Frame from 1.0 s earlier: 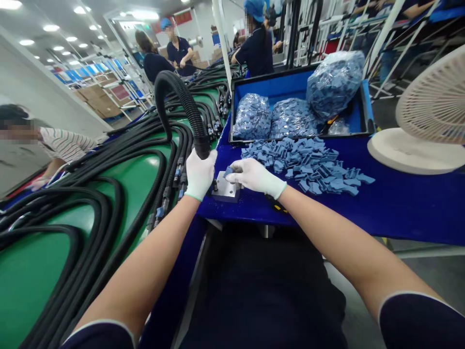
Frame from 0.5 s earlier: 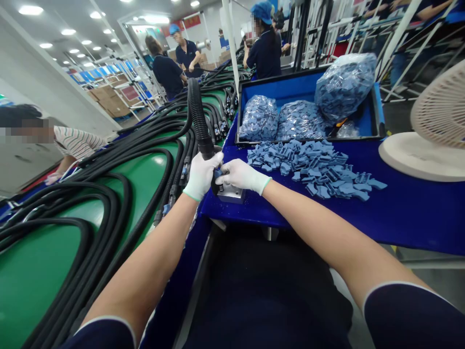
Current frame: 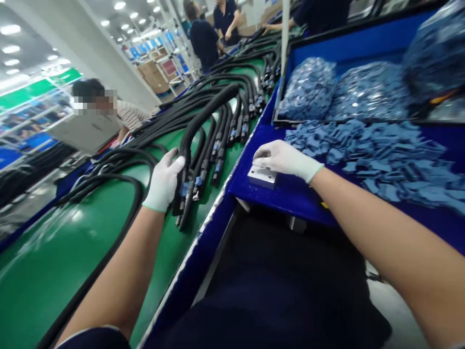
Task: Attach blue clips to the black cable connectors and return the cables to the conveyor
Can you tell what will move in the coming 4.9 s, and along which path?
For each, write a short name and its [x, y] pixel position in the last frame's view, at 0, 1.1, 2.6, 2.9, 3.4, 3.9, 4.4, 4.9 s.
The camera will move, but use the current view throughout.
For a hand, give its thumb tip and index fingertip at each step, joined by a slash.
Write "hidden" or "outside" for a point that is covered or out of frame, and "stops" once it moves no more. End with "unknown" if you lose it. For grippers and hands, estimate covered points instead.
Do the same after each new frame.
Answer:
yellow-handled cutting pliers: [324, 204] [324, 204] [285, 180] [287, 182] [290, 182] [300, 179] [363, 173] [363, 173]
black corrugated cable with connector: hidden [179, 122] [205, 160] [206, 160] [206, 162] [211, 159] [218, 155] [220, 160]
right hand: [254, 164]/[254, 164] [226, 228]/[216, 217] [303, 200]/[276, 185] [304, 200]/[288, 201] [293, 196]/[292, 197] [303, 189]/[296, 187] [299, 196]/[301, 174] [296, 207]/[294, 183]

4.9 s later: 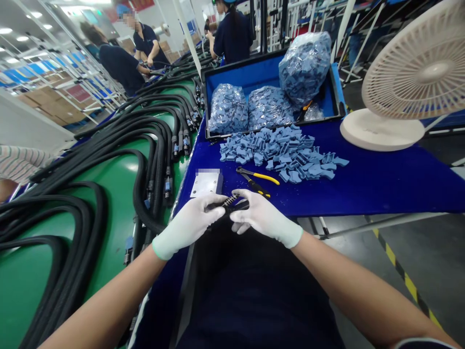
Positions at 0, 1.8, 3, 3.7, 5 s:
black corrugated cable with connector: [139, 199] [130, 93] [109, 151] [125, 171] [128, 186]
black corrugated cable with connector: hidden hidden hidden [57, 301] [94, 232]
black corrugated cable with connector: hidden hidden hidden [37, 310] [84, 234]
black corrugated cable with connector: hidden hidden hidden [15, 321] [72, 238]
black corrugated cable with connector: hidden hidden hidden outside [59, 246]
small blue clip: hidden [239, 153] [122, 227] [152, 220] [166, 235]
left hand: [226, 207]/[232, 200] [180, 146]/[179, 147] [104, 202]/[85, 190] [156, 237]/[142, 226] [106, 253]/[80, 260]
right hand: [232, 217]/[229, 195] [238, 163]/[240, 157] [189, 188]/[192, 188] [200, 192]/[200, 188] unknown

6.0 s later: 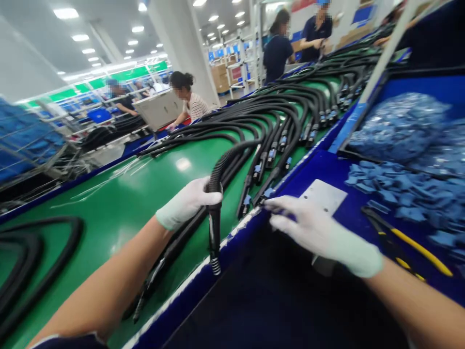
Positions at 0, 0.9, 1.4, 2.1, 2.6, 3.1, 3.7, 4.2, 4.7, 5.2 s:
yellow-handled cutting pliers: [403, 242] [393, 221] [380, 225] [359, 230] [353, 224] [401, 219] [418, 258] stops
black corrugated cable with connector: [227, 160] [273, 175] [291, 160] [295, 160] [301, 164] [306, 159] [314, 169] [315, 162] [329, 118] [342, 80]
small blue clip: hidden [377, 201] [377, 201] [377, 201] [377, 201] [377, 201] [377, 201] [377, 201] [378, 195] [353, 188]
left hand: [225, 198]/[221, 195] [307, 222]/[310, 218] [343, 197]/[336, 190] [353, 198]/[347, 194] [375, 199]/[364, 191] [380, 188]/[370, 187] [374, 237]/[397, 230] [346, 213]/[346, 221] unknown
right hand: [274, 216]/[266, 204] [399, 241]/[406, 243] unknown

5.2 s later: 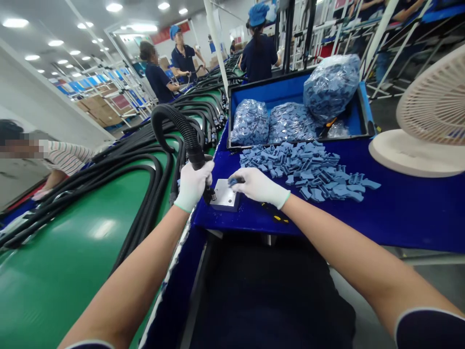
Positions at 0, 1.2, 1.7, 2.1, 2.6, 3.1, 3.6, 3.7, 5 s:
yellow-handled cutting pliers: [278, 213] [278, 213] [278, 213] [278, 213] [252, 202] [236, 202] [239, 202] [240, 197] [272, 209]
black corrugated cable with connector: [169, 114] [158, 200] [151, 209] hidden hidden hidden hidden hidden hidden
black corrugated cable with connector: hidden [145, 198] [73, 192] [144, 206] [160, 201] [166, 194] [170, 190] [171, 190] [178, 195]
small blue clip: [233, 181] [134, 291] [125, 294] hidden hidden hidden hidden hidden hidden
left hand: [214, 163]/[213, 162] [141, 286]/[135, 287] unknown
right hand: [235, 186]/[230, 184] [218, 196]/[216, 194] [165, 271]/[160, 260] [211, 246]/[218, 250] [264, 212]/[255, 212] [252, 220]/[224, 202] [254, 218]/[245, 214] [252, 213]/[244, 209] [246, 224]/[243, 199]

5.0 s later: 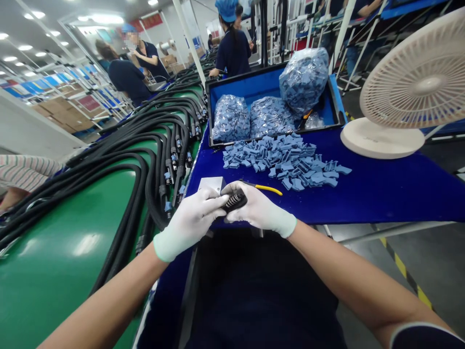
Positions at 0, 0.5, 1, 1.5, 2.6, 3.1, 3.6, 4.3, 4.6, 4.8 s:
yellow-handled cutting pliers: [263, 189] [263, 189] [263, 189] [263, 189] [263, 189] [263, 189] [263, 189] [214, 206] stops
black corrugated cable with connector: [151, 199] [141, 192] [110, 108] [138, 112] [133, 198] [133, 198] hidden hidden hidden hidden
black corrugated cable with connector: hidden hidden hidden hidden [140, 208] [32, 200] [129, 206] [138, 194] stops
small blue clip: hidden hidden [231, 162] [212, 171] [141, 305] hidden hidden hidden hidden hidden
left hand: [225, 209]/[232, 200] [201, 201]/[212, 208] [180, 156]/[177, 156] [192, 162]/[190, 163] [123, 277]/[122, 272] [35, 241]/[50, 240] [175, 252]/[187, 250] [192, 199]/[194, 191] [197, 200]/[200, 193] [198, 202]/[201, 195]
right hand: [229, 220]/[224, 196] [226, 214]/[228, 192] [234, 173]/[231, 167] [208, 177]/[208, 175] [200, 194]/[201, 193] [139, 295]/[131, 253] [196, 253]/[205, 254] [227, 219]/[210, 220] [213, 226]/[193, 213] [222, 222]/[202, 214]

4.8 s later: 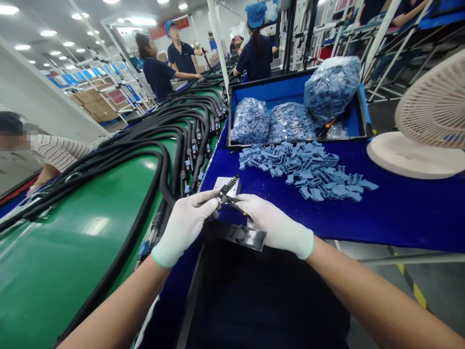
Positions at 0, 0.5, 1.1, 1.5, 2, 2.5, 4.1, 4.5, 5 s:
yellow-handled cutting pliers: [237, 206] [241, 210] [244, 205] [284, 195] [284, 195] [284, 195] hidden hidden hidden
black corrugated cable with connector: [164, 186] [165, 184] [164, 182] [170, 180] [168, 192] [158, 191] [168, 110] [169, 111] [172, 174]
black corrugated cable with connector: [147, 208] [147, 208] [147, 208] [147, 208] [147, 208] [147, 208] [147, 208] [147, 208] [154, 197]
small blue clip: hidden hidden hidden hidden hidden hidden [212, 181] [212, 181] [156, 263]
left hand: [220, 199]/[221, 193] [228, 189]/[230, 181] [233, 183]/[230, 177] [242, 198]/[246, 186] [244, 213]/[251, 194] unknown
right hand: [241, 222]/[222, 212] [250, 215]/[243, 216] [244, 214]/[244, 209] [250, 217]/[248, 198] [248, 225]/[243, 198] [238, 217]/[237, 201] [210, 189]/[220, 189] [209, 189]/[220, 189] [217, 190]/[216, 189]

